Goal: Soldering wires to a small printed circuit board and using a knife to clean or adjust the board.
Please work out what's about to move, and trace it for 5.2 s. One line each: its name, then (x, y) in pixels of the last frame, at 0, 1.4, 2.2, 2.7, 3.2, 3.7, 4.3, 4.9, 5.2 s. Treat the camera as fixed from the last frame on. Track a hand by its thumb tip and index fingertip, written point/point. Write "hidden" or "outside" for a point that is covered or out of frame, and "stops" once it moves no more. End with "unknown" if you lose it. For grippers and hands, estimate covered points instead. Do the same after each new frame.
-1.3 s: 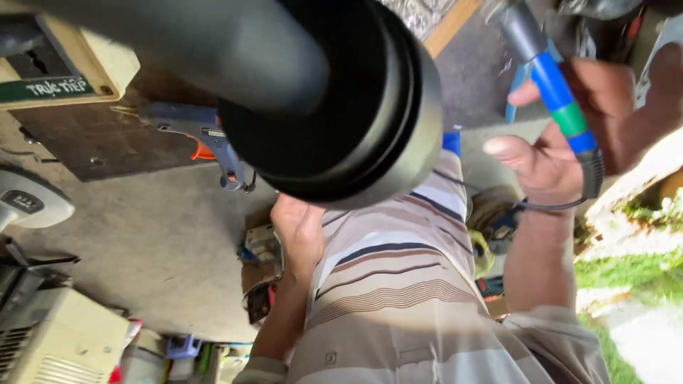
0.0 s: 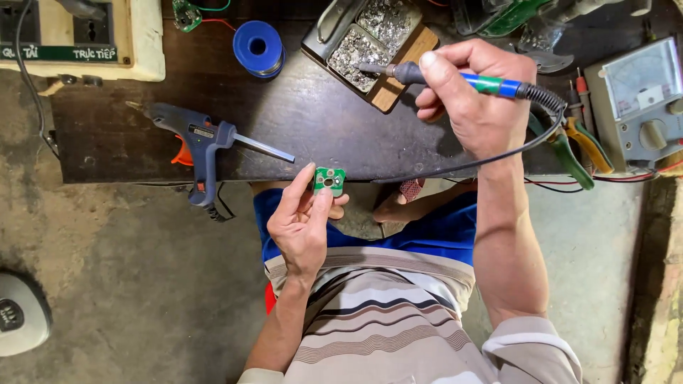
blue soldering iron: (454, 80) (426, 170) (425, 170) (422, 166) (424, 163) (424, 156) (422, 150) (421, 146) (442, 137)
right hand: (426, 53)/(424, 65) (408, 172)/(418, 163) (408, 175)/(417, 160) (402, 169)/(412, 156) (412, 170)/(416, 155) (412, 158)/(418, 146) (404, 161)/(412, 144) (407, 154)/(412, 140) (446, 126)/(445, 126)

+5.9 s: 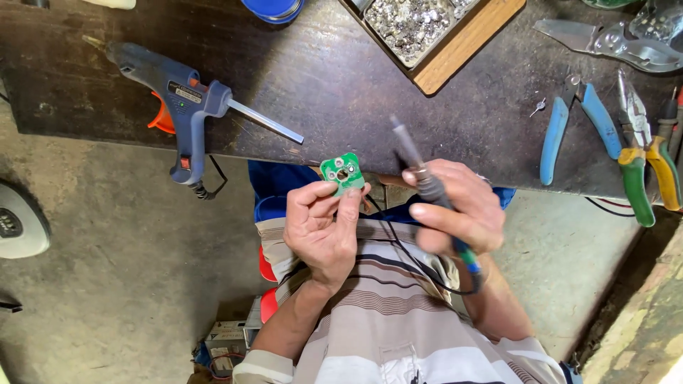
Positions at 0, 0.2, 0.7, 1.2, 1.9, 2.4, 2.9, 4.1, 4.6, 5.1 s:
blue soldering iron: (434, 195) (406, 203) (407, 197) (412, 199) (424, 201) (439, 248) (442, 246) (357, 118) (346, 215) (416, 182)
small green circuit board with wires: (343, 174) (357, 175) (368, 178) (377, 183) (401, 182) hidden hidden hidden hidden (401, 186)
left hand: (356, 192)/(335, 182) (357, 206)/(351, 186) (347, 207)/(352, 195) (361, 185)/(352, 182) (344, 177)/(336, 180) (666, 202)/(674, 211) outside outside outside (639, 138)/outside
right hand: (413, 245)/(411, 214) (385, 214)/(383, 216) (372, 197)/(381, 200) (375, 200)/(386, 202) (393, 195)/(415, 193) (418, 208)/(428, 206) (434, 217)/(443, 213) (365, 196)/(355, 173) (361, 130)/(366, 131) (404, 199)/(407, 191)

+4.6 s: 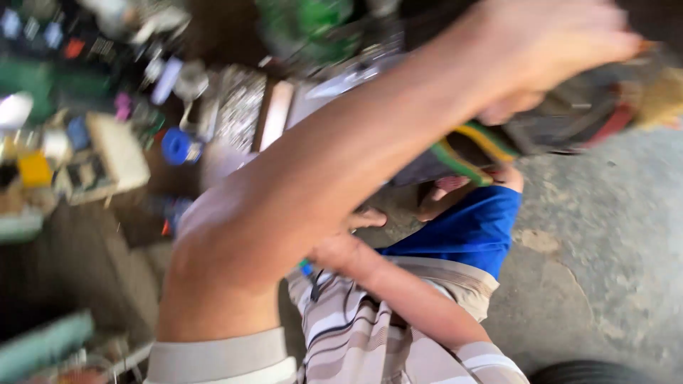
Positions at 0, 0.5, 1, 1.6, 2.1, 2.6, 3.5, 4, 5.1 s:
blue soldering iron: (306, 267) (267, 229) (266, 244) (284, 257) (275, 263) (264, 240) stops
folding knife with gold patterned handle: (347, 85) (347, 85) (347, 85) (347, 85) (374, 74) (72, 238) (197, 211) (209, 201) (212, 200)
gray analog multimeter: (566, 101) (564, 26) (564, 26) (564, 26) (564, 26) hidden hidden hidden hidden
left hand: (503, 82)/(594, 66) (488, 103)/(523, 72) (430, 260)/(443, 259) (403, 141)/(417, 119) (341, 83)/(341, 83) (118, 244)/(74, 224) (219, 225)/(214, 213) (238, 222)/(221, 214) (237, 220)/(214, 221)
right hand: (293, 201)/(297, 200) (271, 242)/(255, 238) (266, 241)/(250, 237) (267, 250)/(274, 240) (274, 242)/(255, 241) (257, 236)/(248, 236) stops

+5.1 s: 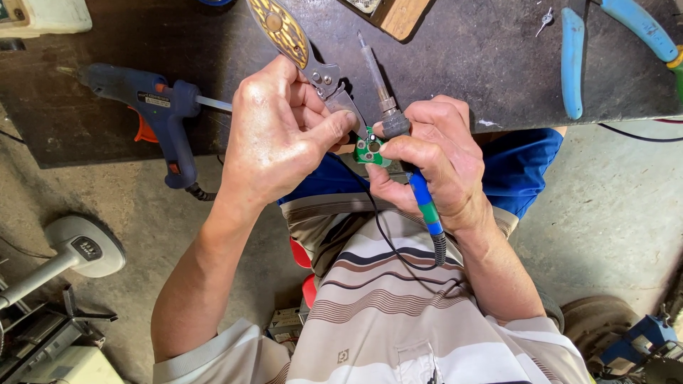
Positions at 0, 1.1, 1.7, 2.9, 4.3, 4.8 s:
blue soldering iron: (407, 155) (434, 240) (414, 233) (415, 231) (405, 243) (405, 240)
right hand: (374, 148)/(388, 145) (424, 245)/(434, 237) (393, 245)/(392, 229) (397, 235)/(395, 224) (380, 254)/(388, 234) (383, 248)/(389, 229)

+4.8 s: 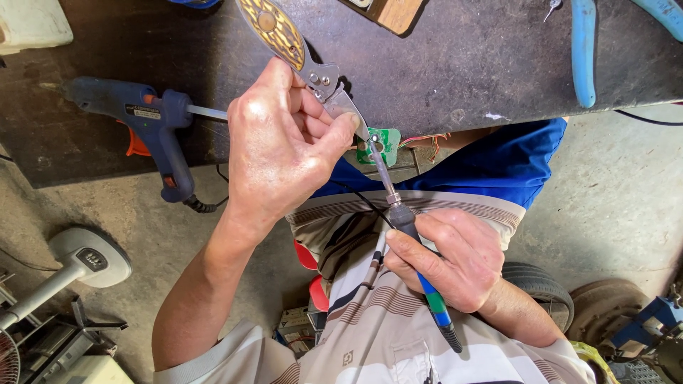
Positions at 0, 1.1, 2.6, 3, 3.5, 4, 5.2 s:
blue soldering iron: (413, 245) (398, 247) (407, 285) (423, 285) (409, 255) (406, 250) (407, 248)
right hand: (390, 254)/(395, 234) (384, 244)/(378, 233) (381, 287)/(385, 267) (394, 292)/(402, 274) (387, 263)/(388, 243) (386, 255)/(386, 236) (386, 257)/(386, 236)

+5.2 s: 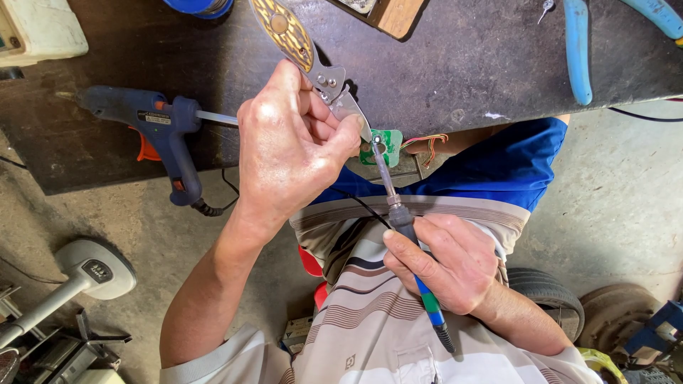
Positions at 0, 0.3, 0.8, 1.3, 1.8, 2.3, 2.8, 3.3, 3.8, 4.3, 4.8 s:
blue soldering iron: (411, 245) (410, 246) (412, 256) (409, 244) (419, 282) (418, 255) (414, 241) (420, 295) (473, 171) (422, 145) (420, 146)
right hand: (390, 256)/(390, 234) (390, 253)/(388, 233) (390, 261)/(388, 242) (389, 251)/(388, 232) (401, 284)/(398, 275) (398, 259)/(398, 243) (394, 252)/(394, 232) (401, 321)/(399, 290) (398, 217)/(458, 189) (379, 164)/(412, 152) (380, 164)/(412, 150)

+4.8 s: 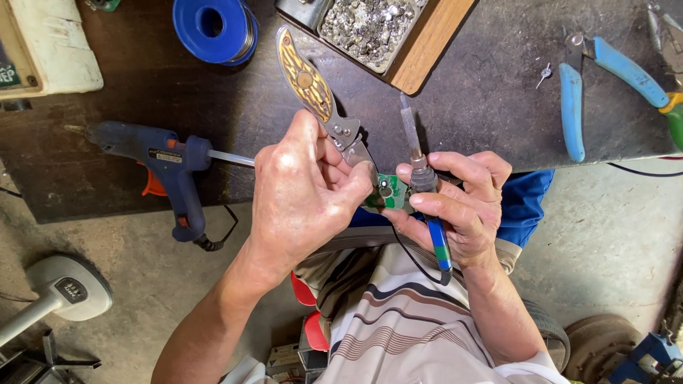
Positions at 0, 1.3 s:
blue soldering iron: (427, 194) (453, 210)
small green circuit board with wires: (387, 192) (401, 210)
folding knife with gold patterned handle: (331, 119) (301, 97)
left hand: (362, 166)/(325, 164) (315, 152)/(284, 116)
right hand: (386, 207)/(420, 199) (396, 226)/(448, 213)

